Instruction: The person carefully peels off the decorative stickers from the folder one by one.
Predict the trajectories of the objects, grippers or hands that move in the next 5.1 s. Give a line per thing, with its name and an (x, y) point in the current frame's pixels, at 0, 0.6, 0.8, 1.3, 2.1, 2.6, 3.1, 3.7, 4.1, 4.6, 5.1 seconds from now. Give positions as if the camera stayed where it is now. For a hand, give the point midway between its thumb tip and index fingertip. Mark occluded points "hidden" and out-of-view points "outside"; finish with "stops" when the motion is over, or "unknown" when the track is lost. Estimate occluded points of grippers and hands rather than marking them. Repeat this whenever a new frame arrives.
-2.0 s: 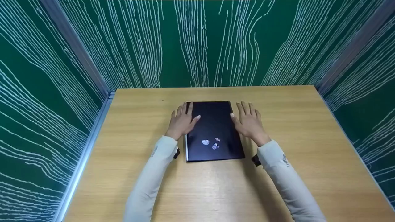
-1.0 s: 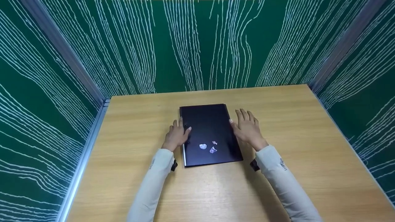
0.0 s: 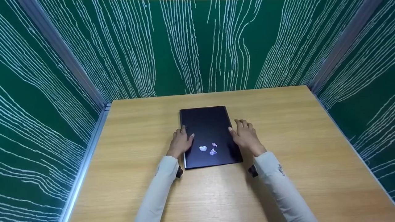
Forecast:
right hand: (241, 122) (237, 128) (236, 132) (233, 136) (228, 141) (226, 142) (226, 143) stops

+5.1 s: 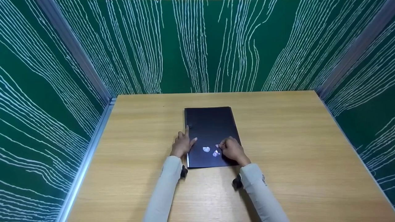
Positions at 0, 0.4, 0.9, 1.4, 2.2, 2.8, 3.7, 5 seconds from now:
small pink sticker: (217, 146) (217, 146) (218, 146) (217, 146) (217, 146) (218, 145) (220, 146) (230, 144)
right hand: (230, 147) (230, 147) (230, 147) (230, 147) (230, 146) (231, 146) (233, 146) (243, 145)

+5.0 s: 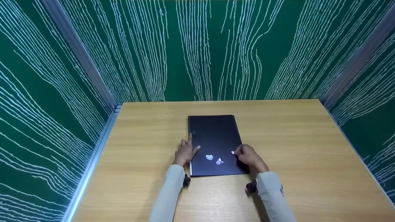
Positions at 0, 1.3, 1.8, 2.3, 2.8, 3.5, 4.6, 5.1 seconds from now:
small pink sticker: (233, 152) (245, 149) (248, 148) (252, 148) (251, 148) (251, 148) hidden hidden
right hand: (246, 154) (256, 150) (259, 148) (261, 150) (261, 150) (264, 150) (261, 150) (260, 150)

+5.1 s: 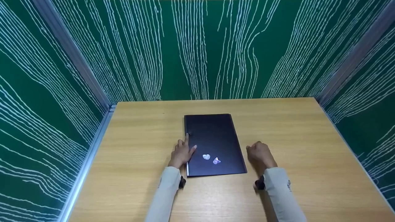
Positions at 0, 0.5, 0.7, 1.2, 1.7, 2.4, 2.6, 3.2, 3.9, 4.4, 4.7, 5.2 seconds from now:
right hand: (257, 149) (258, 147) (258, 146) (247, 144) (242, 146) (235, 148) (234, 149) (227, 151) (226, 153) stops

